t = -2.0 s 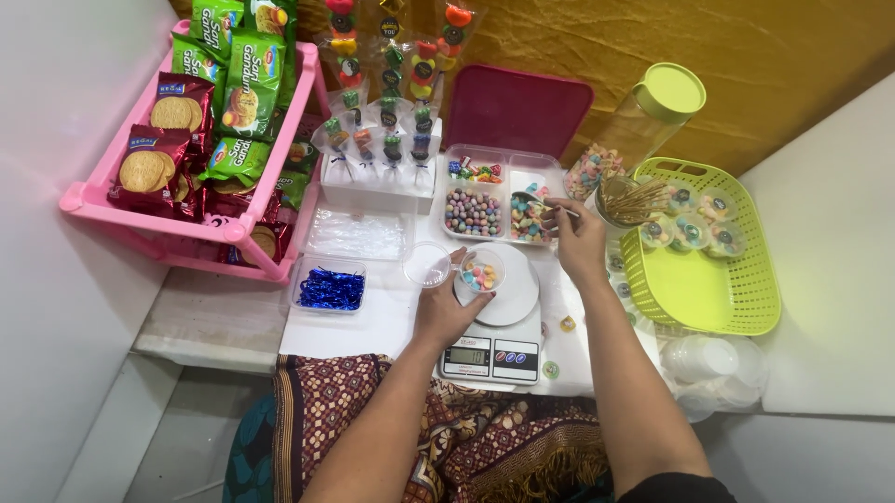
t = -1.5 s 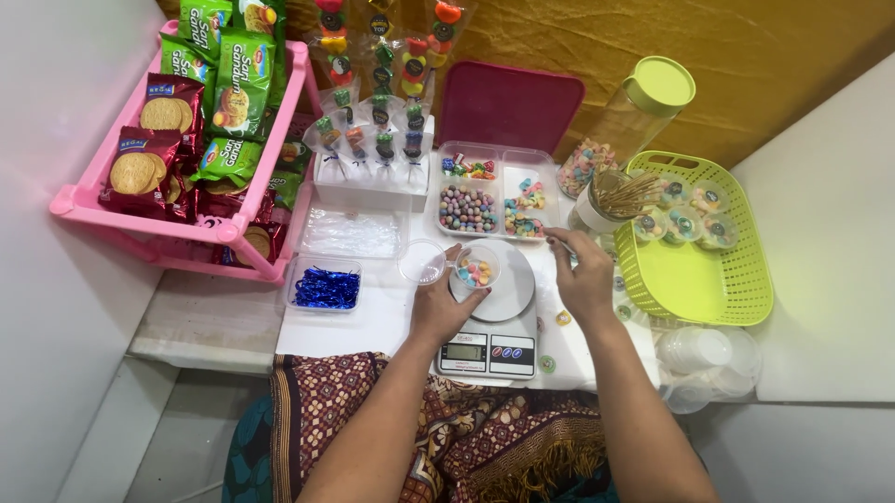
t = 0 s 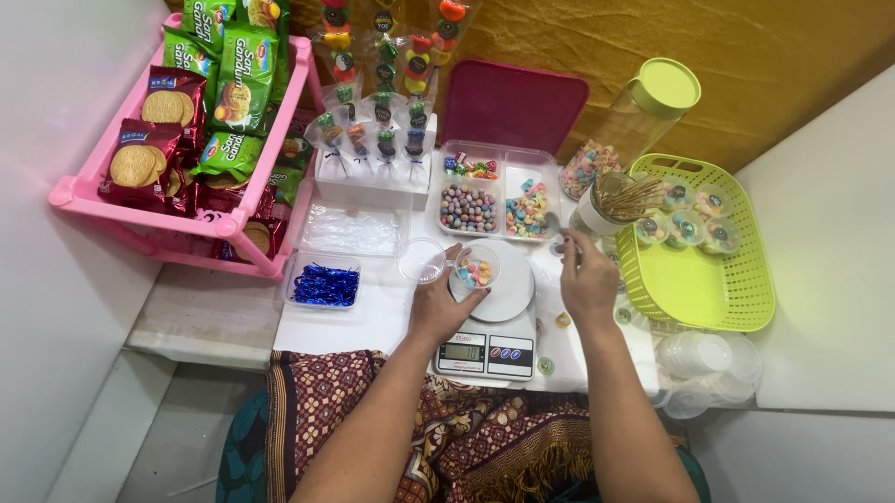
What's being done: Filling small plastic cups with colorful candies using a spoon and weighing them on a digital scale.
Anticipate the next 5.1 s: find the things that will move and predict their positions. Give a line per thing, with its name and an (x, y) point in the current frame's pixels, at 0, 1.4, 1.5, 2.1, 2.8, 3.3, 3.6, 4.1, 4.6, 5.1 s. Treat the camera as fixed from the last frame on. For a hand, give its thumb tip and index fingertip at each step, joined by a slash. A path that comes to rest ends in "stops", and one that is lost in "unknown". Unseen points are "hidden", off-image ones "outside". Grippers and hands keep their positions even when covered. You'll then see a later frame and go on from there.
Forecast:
small metal spoon: (559, 229) (566, 231) (567, 232) (518, 285) (505, 288) (497, 301) (503, 286) (498, 294) (496, 299) (492, 290)
right hand: (573, 240)/(562, 231) (589, 240)/(574, 227) (594, 243)/(579, 229) (541, 288)/(523, 277) (517, 293)/(502, 288) (506, 299)/(495, 300) (520, 292)/(507, 284) (512, 298)/(501, 296) (509, 302)/(498, 300) (504, 299)/(494, 289)

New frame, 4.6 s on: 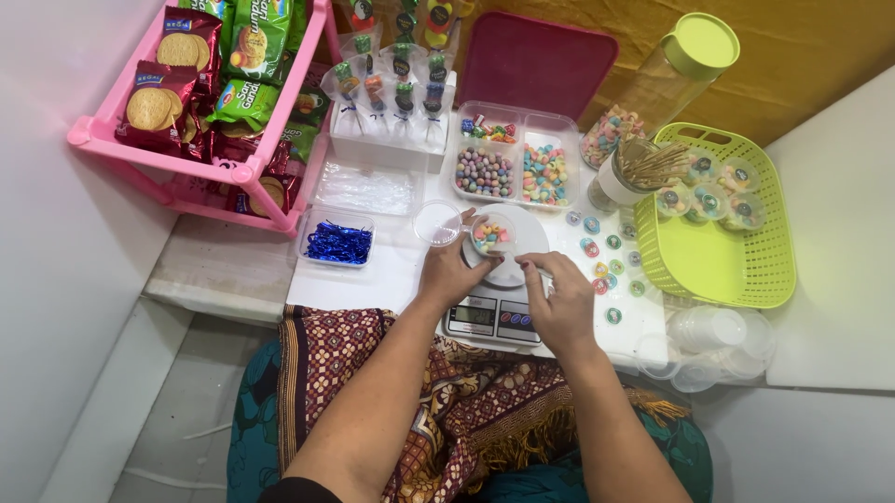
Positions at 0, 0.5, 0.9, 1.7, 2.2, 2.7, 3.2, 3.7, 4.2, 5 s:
right hand: (528, 260)/(517, 259) (523, 258)/(513, 248) (507, 260)/(503, 248) (522, 260)/(509, 252) (531, 253)/(519, 242) (513, 258)/(503, 249) (533, 252)/(518, 245) (545, 253)/(529, 250) stops

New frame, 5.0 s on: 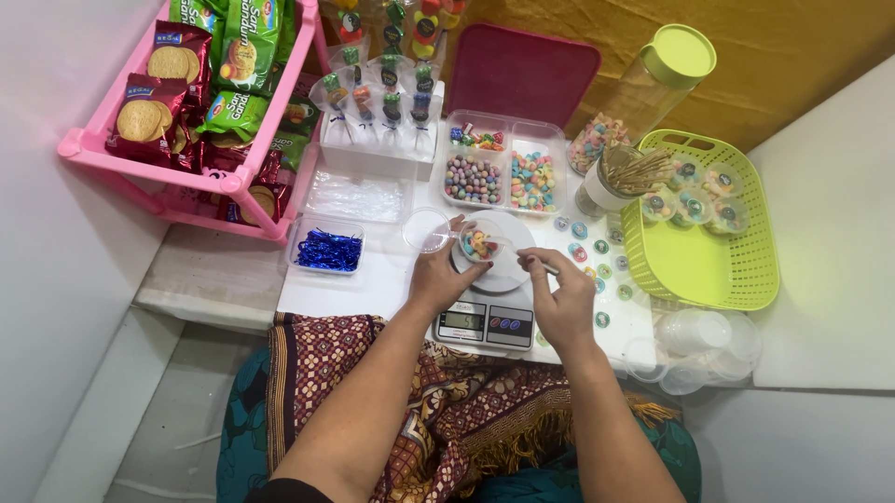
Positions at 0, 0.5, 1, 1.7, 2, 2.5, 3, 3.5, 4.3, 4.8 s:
small metal spoon: (516, 253) (500, 258) (521, 242) (554, 178) (547, 171) (556, 181) (572, 190) (529, 249) (501, 260) (500, 263)
right hand: (532, 257)/(518, 254) (518, 262)/(502, 259) (544, 247)/(522, 243) (568, 181)/(559, 179) (559, 179)/(550, 173) (575, 192)/(561, 184) (608, 210)/(591, 196) (552, 260)/(536, 246) (513, 267)/(499, 258) (513, 269)/(499, 262)

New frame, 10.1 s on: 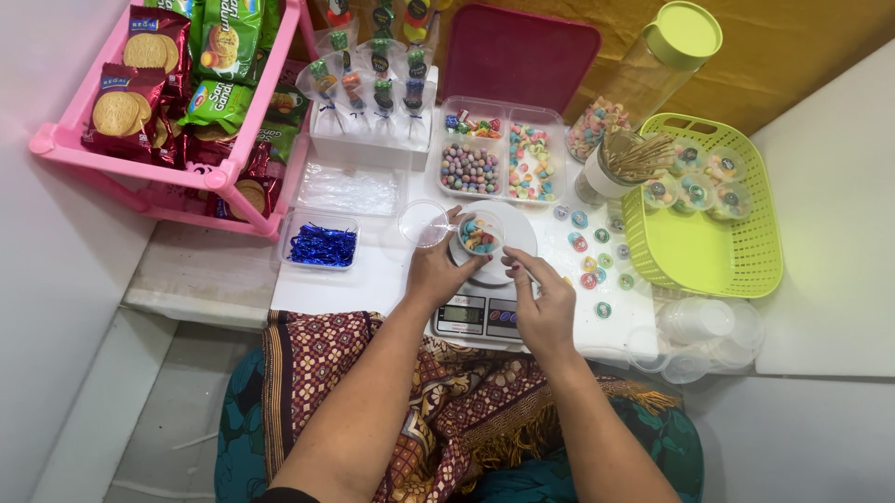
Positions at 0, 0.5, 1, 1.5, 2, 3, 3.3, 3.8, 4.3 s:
small metal spoon: (505, 250) (518, 246) (557, 218) (557, 181) (562, 187) (512, 234) (515, 236) (510, 241) (509, 244)
right hand: (517, 262)/(503, 248) (532, 257)/(518, 243) (579, 239)/(561, 220) (578, 175)/(563, 183) (587, 186)/(567, 180) (532, 247)/(514, 235) (536, 244)/(517, 241) (526, 250)/(509, 241) (523, 251)/(507, 246)

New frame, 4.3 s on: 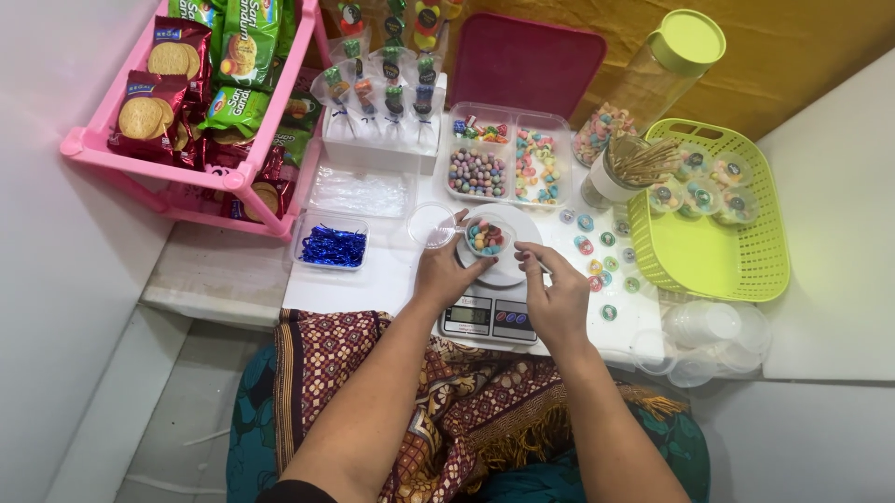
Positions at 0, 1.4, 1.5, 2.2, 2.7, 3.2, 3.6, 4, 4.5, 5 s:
small metal spoon: (516, 245) (534, 239) (533, 243) (527, 241) (558, 251) (551, 214) (547, 194) (557, 152) (554, 145) (550, 153)
right hand: (530, 250)/(514, 246) (557, 243)/(538, 242) (556, 244)/(536, 244) (549, 247)/(531, 246) (576, 238)/(559, 251) (513, 332)/(505, 311) (548, 219)/(543, 208) (582, 118)/(561, 126) (562, 150)/(551, 144) (560, 160)/(551, 151)

